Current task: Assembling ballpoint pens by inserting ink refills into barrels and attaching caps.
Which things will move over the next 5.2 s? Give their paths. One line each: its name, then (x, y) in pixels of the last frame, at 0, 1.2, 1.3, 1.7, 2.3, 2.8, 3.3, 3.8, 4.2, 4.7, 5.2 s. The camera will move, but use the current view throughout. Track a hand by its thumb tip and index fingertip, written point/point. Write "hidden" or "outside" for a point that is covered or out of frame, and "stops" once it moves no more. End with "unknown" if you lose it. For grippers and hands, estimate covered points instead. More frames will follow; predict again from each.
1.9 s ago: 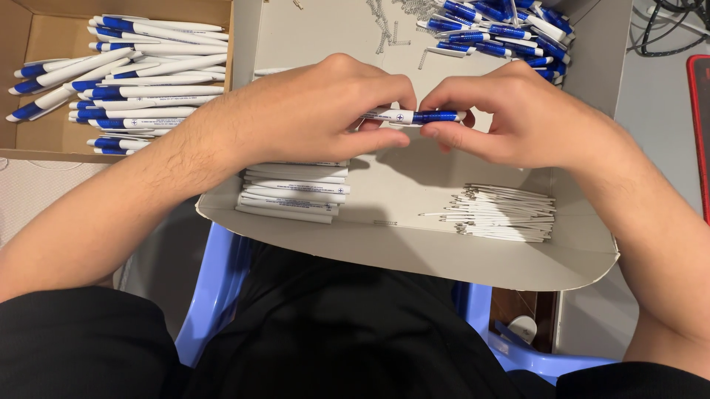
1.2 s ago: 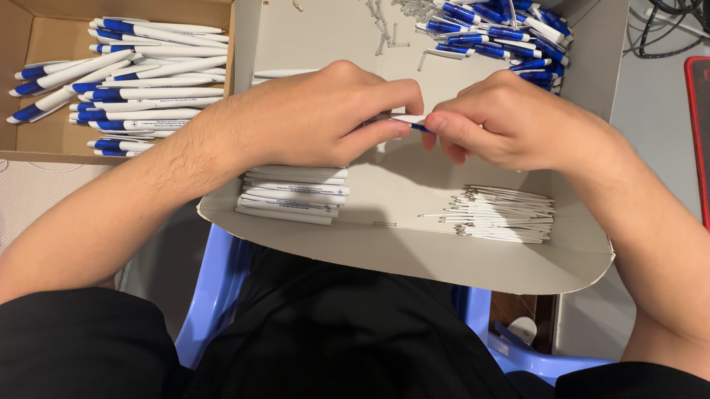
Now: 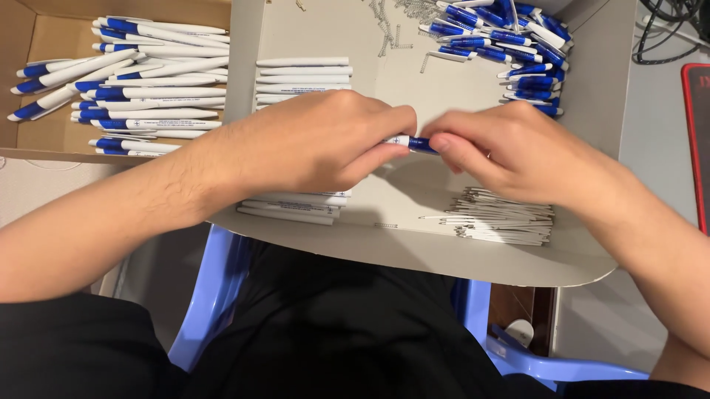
white pen with blue cap: (397, 141) (403, 130) (401, 129) (403, 136) (402, 133) (402, 134) (399, 134) (407, 128) (402, 133) (416, 128) (408, 130)
left hand: (403, 154)/(387, 148) (410, 141)/(412, 138) (409, 141)/(403, 139) (412, 156)/(424, 134) (409, 147)/(393, 148) (407, 144)/(404, 144) (408, 155)/(416, 129) (409, 130)/(406, 141) (409, 147)/(411, 132) (414, 137)/(405, 139) (412, 146)/(410, 134)
right hand: (441, 144)/(438, 153) (434, 145)/(428, 135) (434, 143)/(432, 132) (443, 136)/(447, 166) (441, 142)/(439, 144) (440, 145)/(437, 136) (447, 127)/(453, 155) (440, 135)/(444, 142) (450, 124)/(458, 167) (442, 128)/(447, 147) (439, 134)/(445, 137)

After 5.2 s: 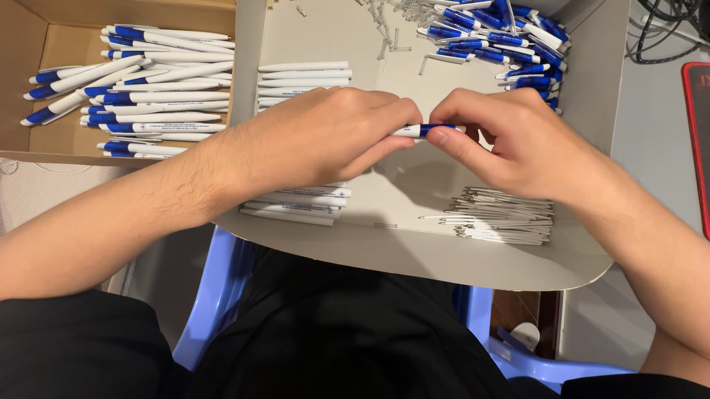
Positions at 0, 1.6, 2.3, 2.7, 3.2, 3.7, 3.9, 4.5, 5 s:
white pen with blue cap: (404, 131) (110, 3) (145, 67) (137, 69) stops
left hand: (408, 147)/(406, 135) outside/(56, 14) (131, 71)/(121, 63) outside (351, 126)/(344, 135) (340, 149)/(353, 154) (344, 154)/(348, 151) (347, 174)/(360, 153) (342, 181)/(367, 157)
right hand: (435, 135)/(441, 138) (449, 151)/(477, 168) (500, 181)/(505, 197) (509, 183)/(510, 202) (506, 186)/(511, 196) (505, 186)/(514, 196) (503, 185)/(514, 192) (498, 184)/(505, 189) (494, 186)/(502, 189)

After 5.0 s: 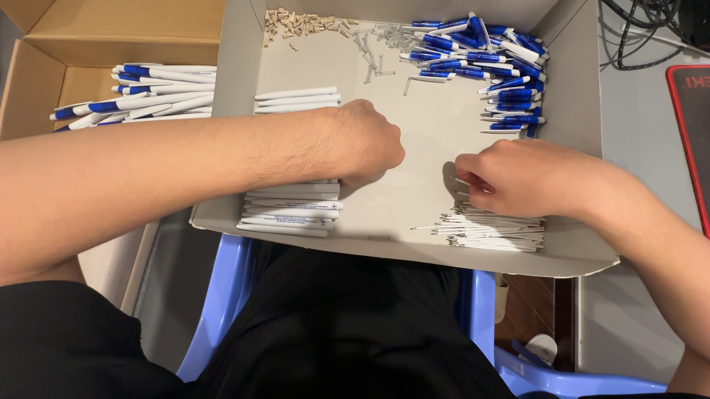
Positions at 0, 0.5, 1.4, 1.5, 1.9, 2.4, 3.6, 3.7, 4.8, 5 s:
thin white ink refill: (479, 187) (478, 189) (479, 189) (480, 189) (482, 160) (443, 127) (458, 137) (456, 130) (458, 133) (460, 127)
small metal spring: hidden hidden hidden hidden (418, 127) (399, 108) (416, 127) (417, 126) (423, 136) (426, 132)
left hand: (336, 193)/(360, 170) (336, 189)/(360, 170) (345, 141)/(357, 149) (346, 137)/(357, 151) (412, 117)/(415, 129) (385, 105)/(383, 110) (399, 124)/(400, 130) (401, 126)/(402, 131) (270, 26)/(282, 41) (297, 51)/(298, 54)
right hand: (482, 192)/(491, 195) (479, 194)/(487, 196) (478, 192)/(485, 195) (478, 192)/(485, 195) (475, 163)/(475, 157) (440, 127)/(440, 126) (428, 136)/(427, 134) (426, 137)/(421, 129) (441, 139)/(439, 138) (444, 134)/(442, 131)

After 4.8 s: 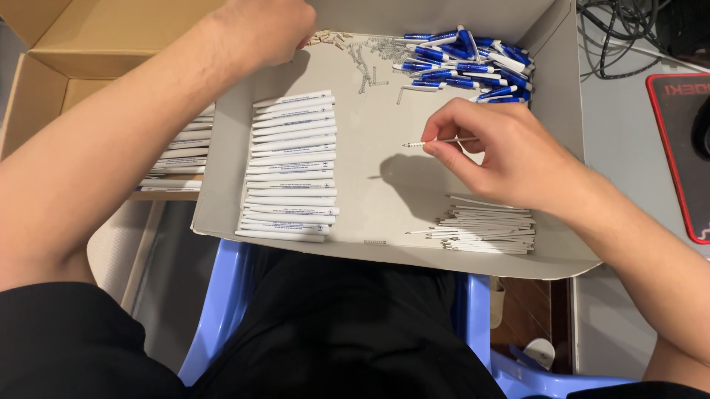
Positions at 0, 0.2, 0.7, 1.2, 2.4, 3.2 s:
thin white ink refill: (449, 141) (451, 135) (451, 134) (450, 131) (423, 139) hidden
white pen barrel: (292, 99) (292, 99) (293, 99) (299, 87) (385, 150) (369, 130)
left hand: (269, 39)/(280, 53) (295, 63)/(296, 66) (303, 88)/(302, 95) (304, 79)/(309, 83) (381, 156)/(381, 149) (374, 135)/(403, 108)
right hand: (433, 146)/(432, 146) (436, 142)/(434, 139) (435, 139)/(433, 140) (436, 138)/(432, 137) (424, 143)/(403, 127) (495, 126)/(493, 145)

